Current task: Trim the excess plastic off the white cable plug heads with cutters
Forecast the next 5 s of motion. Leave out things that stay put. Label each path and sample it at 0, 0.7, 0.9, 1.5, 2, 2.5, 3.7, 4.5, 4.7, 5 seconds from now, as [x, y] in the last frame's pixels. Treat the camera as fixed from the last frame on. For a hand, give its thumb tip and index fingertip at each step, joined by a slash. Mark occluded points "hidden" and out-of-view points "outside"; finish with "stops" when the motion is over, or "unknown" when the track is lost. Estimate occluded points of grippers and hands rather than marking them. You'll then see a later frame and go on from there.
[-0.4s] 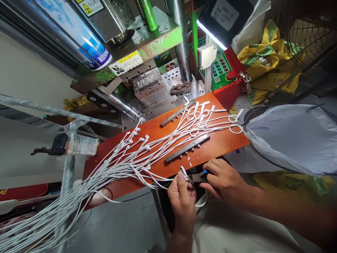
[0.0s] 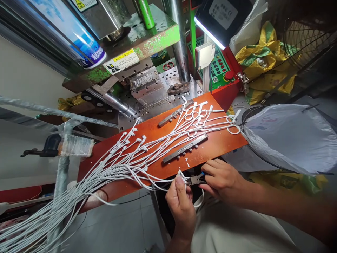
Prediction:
blue-handled cutters: [199, 179] [199, 182] [198, 183] [196, 186] [201, 183] [198, 182] [205, 178] [228, 158] [233, 154] [210, 175]
white cable with plug head: [182, 176] [180, 174] [178, 174] [179, 172] [183, 174] [180, 173] [186, 172] [155, 235] [178, 188] [187, 187]
left hand: [178, 178]/[187, 193] [177, 177]/[185, 189] [177, 178]/[186, 191] [181, 173]/[186, 188] [184, 172]/[184, 190] [180, 174]/[185, 189] [183, 172]/[188, 193] [163, 208]/[174, 228] [172, 189]/[180, 200] [184, 189]/[191, 202]
right hand: [199, 183]/[210, 187] [198, 188]/[202, 195] [196, 189]/[202, 197] [194, 185]/[206, 202] [199, 189]/[220, 202] [198, 186]/[206, 202] [208, 182]/[221, 195] unknown

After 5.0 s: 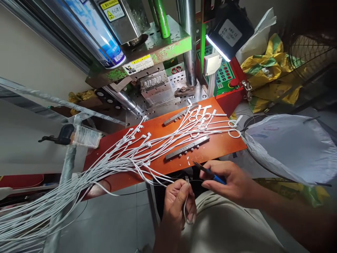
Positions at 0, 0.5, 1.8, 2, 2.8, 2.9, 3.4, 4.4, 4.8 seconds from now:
blue-handled cutters: [210, 173] [197, 180] [204, 167] [201, 168] [204, 179] [204, 179] [205, 170] [205, 169] [210, 180]
white cable with plug head: [187, 183] [180, 180] [194, 187] [194, 186] [190, 185] [191, 185] [193, 177] [198, 185] [195, 185]
left hand: [184, 184]/[190, 197] [178, 180]/[185, 196] [192, 192]/[198, 196] [187, 189]/[193, 193] [186, 181]/[191, 192] [187, 181]/[191, 192] [191, 179]/[196, 187] [194, 188]/[199, 194] [192, 184]/[197, 193]
right hand: [204, 184]/[209, 188] [196, 186]/[207, 191] [193, 173]/[201, 182] [202, 173]/[207, 187] [204, 183]/[215, 184] [204, 182]/[216, 184] [202, 180]/[213, 181] [208, 176]/[216, 188] [211, 184]/[223, 187]

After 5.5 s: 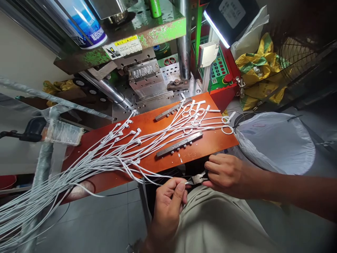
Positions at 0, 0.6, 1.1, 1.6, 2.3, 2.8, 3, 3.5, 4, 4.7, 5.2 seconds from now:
blue-handled cutters: [202, 178] [201, 173] [193, 167] [195, 174] [197, 176] [197, 172] [198, 174] [200, 175] [197, 173] [200, 184] [197, 172]
white cable with plug head: [187, 183] [192, 179] [192, 183] [180, 174] [181, 177] [182, 177] [183, 178] [180, 176] [180, 176] [184, 178] [183, 172]
left hand: [184, 181]/[189, 190] [190, 182]/[192, 183] [190, 187]/[195, 189] [179, 180]/[184, 178] [179, 182]/[185, 184] [179, 180]/[185, 181] [179, 182]/[185, 180] [179, 183]/[185, 180] [183, 179]/[184, 184] [184, 175]/[184, 180] [183, 174]/[181, 178]
right hand: [203, 181]/[215, 183] [200, 183]/[201, 178] [189, 176]/[191, 180] [199, 180]/[204, 184] [200, 182]/[209, 186] [199, 178]/[208, 180] [200, 179]/[209, 181] [203, 178]/[214, 183] [200, 178]/[208, 180] [201, 188]/[212, 192] [198, 176]/[206, 183]

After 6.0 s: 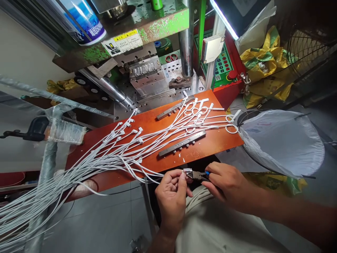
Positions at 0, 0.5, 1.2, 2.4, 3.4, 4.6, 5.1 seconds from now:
blue-handled cutters: [202, 176] [200, 172] [202, 173] [211, 182] [212, 182] hidden hidden
white cable with plug head: [186, 172] [186, 173] [187, 171] [194, 189] [197, 188] hidden hidden
left hand: [185, 172]/[184, 175] [187, 173]/[185, 177] [188, 175]/[187, 178] [190, 190]/[194, 196] [193, 189]/[197, 196] unknown
right hand: [203, 180]/[211, 188] [201, 178]/[208, 182] [203, 177]/[213, 184] [211, 189]/[228, 187] [213, 187]/[229, 185] unknown

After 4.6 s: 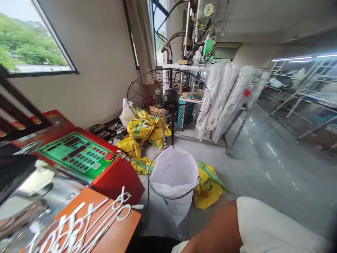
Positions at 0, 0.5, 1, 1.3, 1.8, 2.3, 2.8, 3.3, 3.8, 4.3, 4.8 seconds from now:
blue-handled cutters: hidden hidden outside outside outside outside outside [134, 204] outside outside outside
white cable with looped plug end: [123, 212] [123, 212] [123, 212] [123, 212] [123, 212] [123, 212] [123, 212] [124, 212] outside outside outside

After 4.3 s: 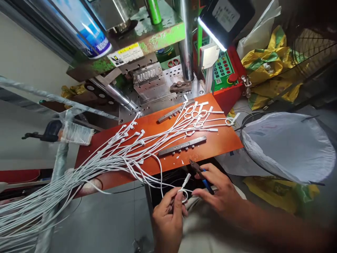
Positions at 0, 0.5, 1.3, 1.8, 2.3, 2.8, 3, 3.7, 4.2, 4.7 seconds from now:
blue-handled cutters: [203, 179] [192, 180] [194, 176] [185, 182] [186, 182] [191, 179] [193, 188] [194, 189] stops
white cable with looped plug end: [183, 192] [183, 188] [173, 193] [183, 195] [184, 188] [183, 191] [184, 192] [185, 194] [186, 191] [187, 192]
left hand: [181, 193]/[183, 191] [182, 192]/[181, 191] [171, 191]/[174, 196] [181, 195]/[183, 207] [171, 185]/[176, 184] [173, 187]/[177, 187] [174, 190]/[178, 189] [178, 192]/[183, 192] [181, 189]/[185, 192] [180, 191]/[184, 190]
right hand: [192, 189]/[194, 182] [188, 188]/[189, 191] [191, 182]/[192, 187] [178, 189]/[185, 196] [181, 194]/[183, 198] [194, 186]/[193, 195] [197, 194]/[201, 201] [196, 196]/[204, 199] [198, 192]/[206, 197] [198, 193]/[207, 197]

